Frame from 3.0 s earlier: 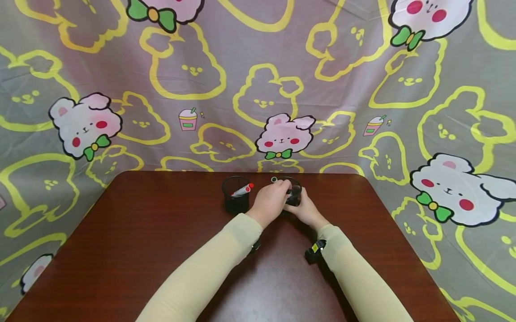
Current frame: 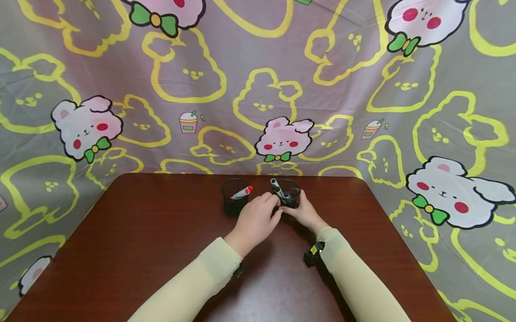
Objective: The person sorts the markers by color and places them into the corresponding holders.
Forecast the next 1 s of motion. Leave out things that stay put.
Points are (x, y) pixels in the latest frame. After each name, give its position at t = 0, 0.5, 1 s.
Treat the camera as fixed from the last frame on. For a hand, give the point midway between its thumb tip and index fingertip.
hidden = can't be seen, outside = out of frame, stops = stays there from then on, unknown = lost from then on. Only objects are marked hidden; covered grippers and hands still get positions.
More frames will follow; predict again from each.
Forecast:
left hand: (279, 210) (269, 221) (258, 227)

